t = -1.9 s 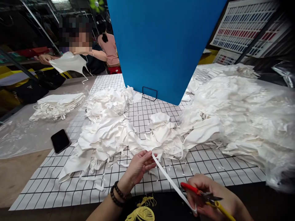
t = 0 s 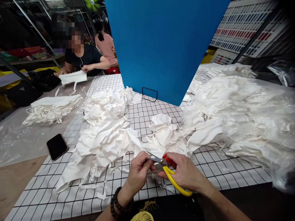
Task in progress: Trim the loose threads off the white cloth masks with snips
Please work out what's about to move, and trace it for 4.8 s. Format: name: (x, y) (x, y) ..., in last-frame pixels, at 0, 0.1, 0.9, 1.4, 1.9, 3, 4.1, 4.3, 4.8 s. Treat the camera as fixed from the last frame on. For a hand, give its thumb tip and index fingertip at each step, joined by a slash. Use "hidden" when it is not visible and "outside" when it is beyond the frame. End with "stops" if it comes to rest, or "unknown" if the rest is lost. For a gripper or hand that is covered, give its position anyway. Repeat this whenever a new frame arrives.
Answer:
red and yellow handled scissors: (167, 166) (167, 166) (171, 163) (176, 134) (177, 139) (192, 159) (189, 167) (188, 167) (194, 152)
white cloth mask: (148, 151) (149, 151) (150, 154) (106, 137) stops
white cloth mask: (167, 136) (167, 136) (167, 136) (167, 136) (169, 145) (174, 141) (175, 143) (175, 143) (172, 144)
left hand: (154, 159)/(157, 165) (154, 160)/(157, 165) (142, 154)/(144, 159) (104, 125)/(102, 125) (169, 136)/(170, 134) (179, 153)/(182, 158) (177, 156)/(179, 161) (177, 156)/(178, 161) (153, 146)/(156, 151)
right hand: (161, 174)/(167, 167) (161, 175)/(167, 168) (163, 169)/(173, 166) (171, 134)/(175, 130) (170, 140)/(173, 136) (183, 159)/(185, 154) (181, 170)/(188, 167) (182, 170)/(188, 168) (186, 156)/(189, 151)

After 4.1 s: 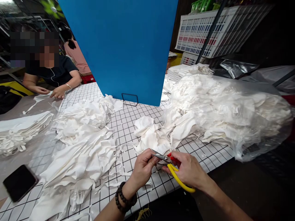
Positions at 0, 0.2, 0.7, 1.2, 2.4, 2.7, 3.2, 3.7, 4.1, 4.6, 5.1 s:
red and yellow handled scissors: (171, 164) (170, 164) (175, 148) (177, 161) (194, 177) (209, 189) (183, 114) (163, 155) (171, 163) (168, 167) (170, 169)
white cloth mask: (154, 145) (154, 145) (152, 146) (143, 160) (153, 172) (158, 174) (166, 151) (151, 165) (153, 161) (153, 156) (154, 156)
left hand: (158, 156)/(161, 161) (158, 157)/(160, 161) (135, 153)/(138, 157) (105, 166)/(107, 170) (143, 145)/(147, 144) (156, 156)/(158, 152) (151, 165)/(157, 173) (146, 157)/(151, 161) (151, 159)/(155, 167) (152, 163)/(156, 170) (154, 164)/(158, 171)
right hand: (165, 169)/(171, 164) (165, 169)/(171, 165) (168, 153)/(171, 148) (169, 164)/(173, 160) (184, 179)/(184, 176) (197, 190)/(194, 183) (174, 119)/(176, 115) (156, 163)/(159, 155) (168, 173)/(172, 163) (164, 177)/(171, 167) (166, 175)/(173, 171)

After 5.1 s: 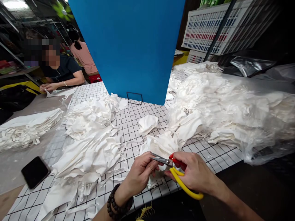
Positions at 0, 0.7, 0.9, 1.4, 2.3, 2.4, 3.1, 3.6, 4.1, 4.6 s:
red and yellow handled scissors: (174, 167) (152, 127) (150, 126) (171, 114) (207, 113) (202, 116) (194, 145) (172, 131) (161, 126) (149, 133)
white cloth mask: (158, 153) (85, 147) (83, 156) stops
white cloth mask: (148, 124) (148, 124) (144, 127) (146, 128) (157, 140) (163, 142) (156, 143) (154, 145) (153, 142) (150, 144)
left hand: (158, 161)/(162, 169) (82, 137)/(80, 141) (126, 139)/(124, 134) (138, 126)/(139, 130) (144, 137)/(144, 136) (154, 137)/(155, 138) (162, 136)/(165, 135) (155, 148)/(158, 149) (150, 149)/(151, 154) (159, 149)/(165, 151)
right hand: (170, 173)/(177, 170) (154, 133)/(154, 128) (152, 131)/(151, 126) (161, 118)/(167, 117) (191, 115)/(195, 115) (187, 121)/(191, 120) (178, 149)/(182, 148) (166, 138)/(168, 134) (163, 130)/(164, 127) (149, 138)/(148, 133)

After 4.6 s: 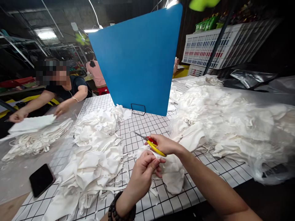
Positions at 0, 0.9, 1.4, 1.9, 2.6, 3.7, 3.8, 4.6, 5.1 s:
red and yellow handled scissors: (151, 144) (169, 163) (170, 166) (170, 167) (163, 162) (171, 124) (174, 115) (168, 164) (160, 155)
white cloth mask: (150, 153) (148, 151) (148, 151) (147, 151) (143, 158) (140, 159) (145, 156) stops
left hand: (159, 159)/(165, 162) (155, 159)/(159, 165) (155, 161)/(159, 169) (154, 162)/(159, 168) (124, 156)/(124, 162) (130, 151)/(127, 157) (144, 154)/(141, 159) (153, 157)/(157, 159) (150, 159)/(153, 166)
right hand: (151, 148)/(150, 143) (165, 171)/(173, 162) (167, 173)/(174, 168) (164, 173)/(175, 170) (159, 173)/(162, 162) (163, 126)/(167, 126) (164, 118)/(169, 118) (163, 169)/(163, 164) (153, 156)/(155, 153)

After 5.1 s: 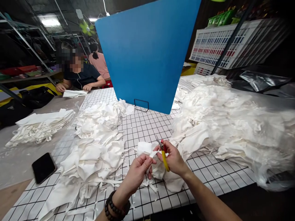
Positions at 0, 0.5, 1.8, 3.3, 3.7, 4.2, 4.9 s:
red and yellow handled scissors: (164, 153) (167, 155) (169, 169) (168, 143) (185, 160) (191, 140) (207, 149)
white cloth mask: (150, 155) (150, 156) (148, 155) (99, 152) (94, 154) stops
white cloth mask: (167, 161) (167, 161) (167, 161) (167, 161) (165, 162) (173, 157) (170, 157)
left hand: (153, 157)/(156, 164) (153, 156)/(156, 161) (155, 160)/(157, 168) (105, 140)/(102, 141) (162, 158)/(166, 148) (158, 135)/(157, 135) (184, 150)/(190, 156)
right hand: (156, 154)/(158, 151) (160, 160)/(163, 155) (164, 175)/(173, 172) (167, 147)/(168, 142) (174, 157)/(177, 155) (180, 143)/(185, 142) (190, 145)/(197, 148)

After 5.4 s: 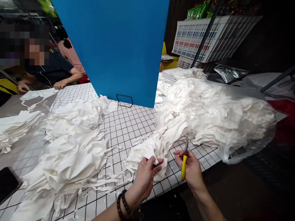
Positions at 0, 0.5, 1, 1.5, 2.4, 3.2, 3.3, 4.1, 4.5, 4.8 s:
red and yellow handled scissors: (185, 157) (163, 165) (164, 160) (160, 163) (162, 170) (163, 172) (164, 171) (148, 142) (133, 163) (153, 121)
white cloth mask: (147, 153) (144, 157) (143, 158) (142, 155) (142, 155) (142, 156) (142, 155) (126, 162) (109, 178) (117, 146)
left hand: (156, 156)/(153, 160) (148, 174)/(151, 174) (153, 173)/(155, 179) (143, 162)/(145, 166) (146, 168)/(149, 170) (147, 168)/(148, 173) (146, 167)/(148, 172) (86, 178)/(92, 178) (41, 201)/(45, 207) (58, 185)/(62, 189)
right hand: (174, 155)/(179, 155) (155, 170)/(151, 165) (157, 163)/(158, 158) (152, 164)/(155, 160) (155, 179)/(165, 170) (157, 176)/(169, 175) (157, 177)/(168, 174) (145, 145)/(144, 141) (134, 171)/(131, 164) (144, 125)/(149, 121)

